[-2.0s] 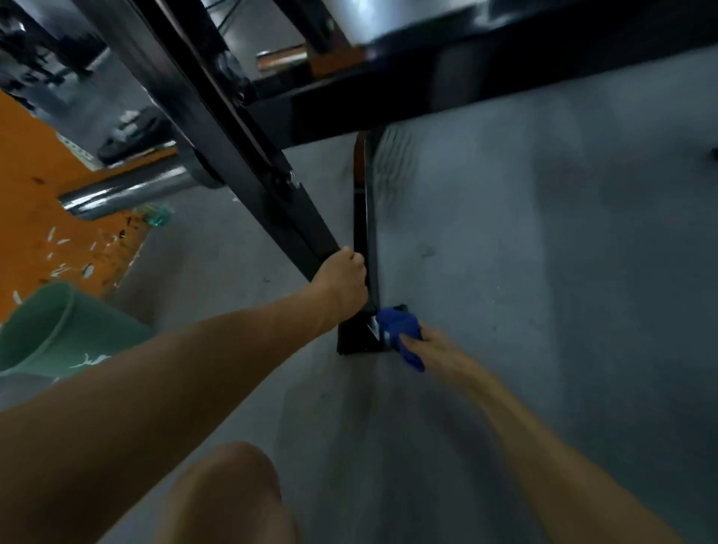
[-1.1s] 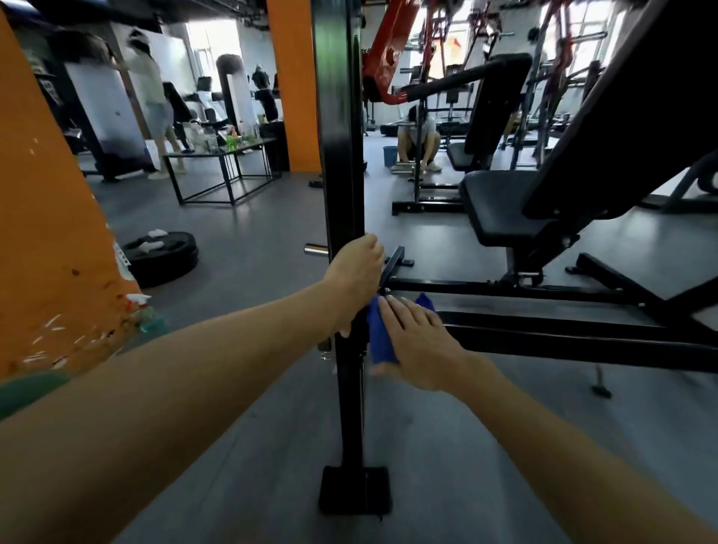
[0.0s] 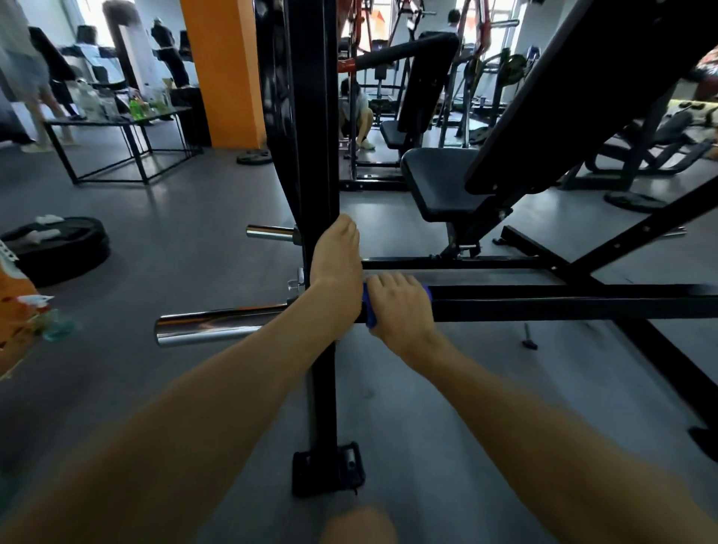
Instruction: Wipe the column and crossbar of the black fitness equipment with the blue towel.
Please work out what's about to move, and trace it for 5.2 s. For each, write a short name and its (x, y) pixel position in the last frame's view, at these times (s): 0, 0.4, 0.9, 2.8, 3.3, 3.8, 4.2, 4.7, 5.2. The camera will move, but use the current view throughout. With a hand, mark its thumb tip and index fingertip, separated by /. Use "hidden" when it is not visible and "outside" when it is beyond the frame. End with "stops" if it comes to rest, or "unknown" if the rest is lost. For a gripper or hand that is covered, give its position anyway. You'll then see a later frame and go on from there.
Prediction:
blue towel: (381, 303) (462, 303) (549, 303) hidden hidden (686, 303) outside outside outside
left hand: (350, 281)/(350, 242) (410, 286)/(354, 252) (490, 328)/(475, 287) (546, 319)/(536, 292) (574, 321)/(565, 293) (597, 323)/(585, 294) (622, 320)/(620, 296) (650, 319)/(688, 280) (694, 315)/(713, 274)
right hand: (377, 330)/(377, 301) (465, 330)/(467, 291) (548, 324)/(557, 297) unknown

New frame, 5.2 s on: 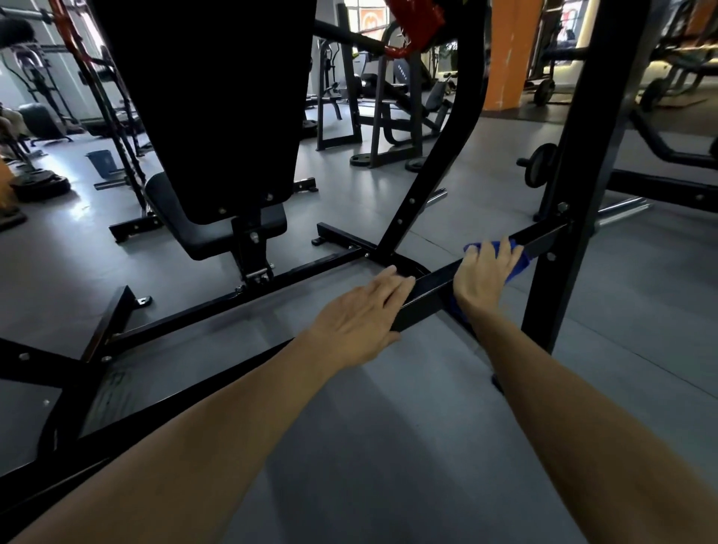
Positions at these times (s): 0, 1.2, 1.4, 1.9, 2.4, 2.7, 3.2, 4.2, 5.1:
blue towel: (497, 258) (492, 254) (502, 257) (517, 245) (529, 241) (532, 242) (477, 263) outside outside
left hand: (404, 328)/(408, 273) (460, 299)/(468, 254) (483, 286)/(476, 256) (493, 277)/(502, 236) (511, 270)/(505, 242) (512, 270)/(505, 241) (458, 299)/(450, 267) outside outside
right hand: (478, 248)/(477, 251) (500, 244)/(487, 247) (510, 245)/(493, 244) (528, 235)/(513, 233) (535, 226)/(528, 235) (543, 214)/(539, 232) (486, 232)/(483, 256) outside outside

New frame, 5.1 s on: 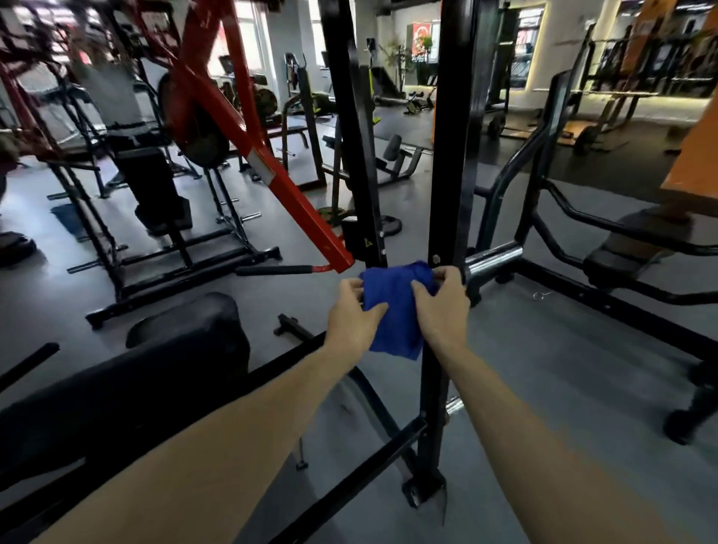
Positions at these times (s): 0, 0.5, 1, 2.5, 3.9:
blue towel: (397, 308) (381, 312) (425, 295) (409, 300) (190, 430)
left hand: (383, 304)/(367, 287) (339, 312)/(341, 309) (316, 349)/(321, 337) (315, 336)/(326, 318) outside/(39, 491)
right hand: (417, 283)/(427, 277) (353, 311)/(354, 299) (396, 285)/(425, 277) (423, 314)/(405, 279) (213, 444)/(167, 428)

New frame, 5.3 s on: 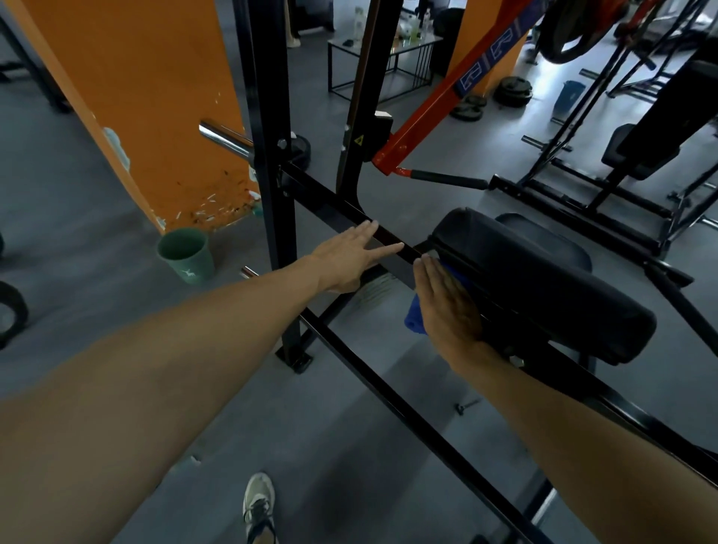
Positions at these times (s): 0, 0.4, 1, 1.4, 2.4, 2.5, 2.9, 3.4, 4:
blue towel: (430, 299) (405, 287) (361, 253) (308, 218) (277, 180) (276, 180) (295, 179) (298, 84) outside
left hand: (349, 269)/(399, 238) (331, 250)/(381, 224) (291, 220)/(330, 190) (265, 176)/(293, 155) (244, 95)/(284, 93) (241, 93)/(283, 93) (257, 113)/(281, 103) outside outside
right hand: (432, 311)/(426, 267) (396, 299)/(404, 243) (351, 261)/(373, 214) (295, 210)/(319, 176) (270, 190)/(300, 165) (268, 187)/(299, 165) (293, 187)/(298, 165) (290, 55)/(321, 56) outside

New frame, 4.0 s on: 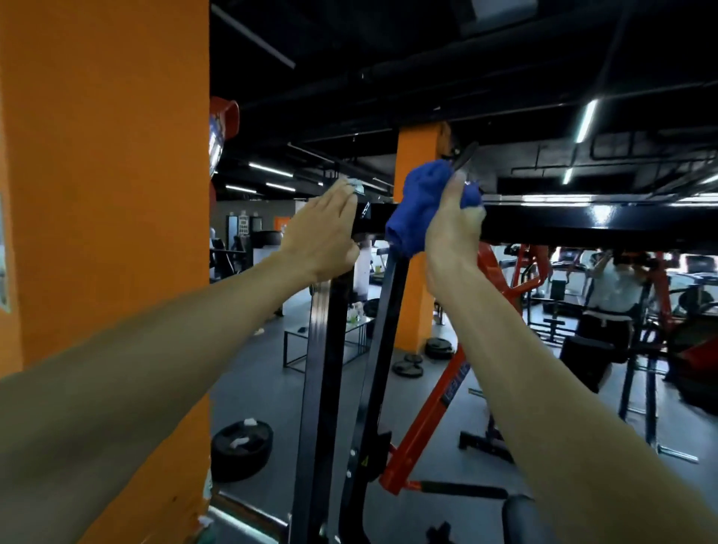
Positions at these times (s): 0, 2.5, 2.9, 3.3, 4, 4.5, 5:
blue towel: (426, 206) hidden (541, 223) (531, 224) (584, 220) (642, 221) outside

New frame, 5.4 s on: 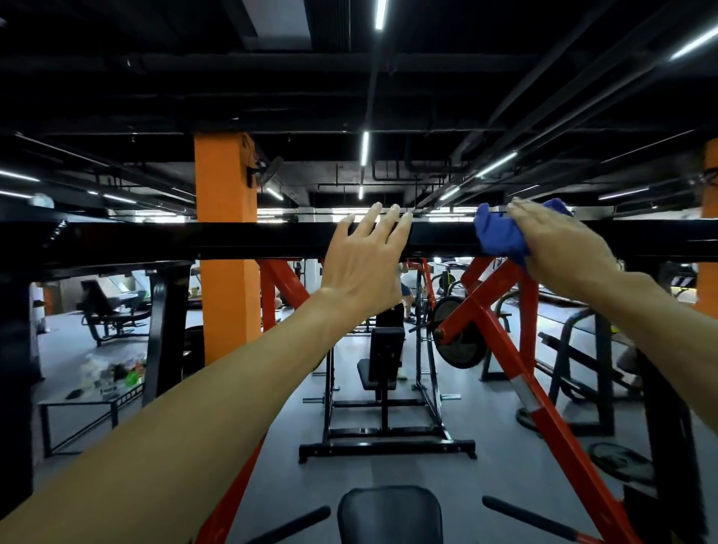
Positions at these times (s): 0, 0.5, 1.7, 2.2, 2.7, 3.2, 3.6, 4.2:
blue towel: (507, 231) (559, 227) (635, 258) (684, 265) outside outside outside outside
left hand: (392, 268)/(403, 210) (446, 266)/(453, 206) (594, 271)/(595, 206) (634, 273)/(646, 209) (683, 261)/(685, 207) outside/(712, 215) outside outside
right hand: (518, 257)/(515, 203) (584, 257)/(576, 210) (657, 219)/(697, 209) unknown

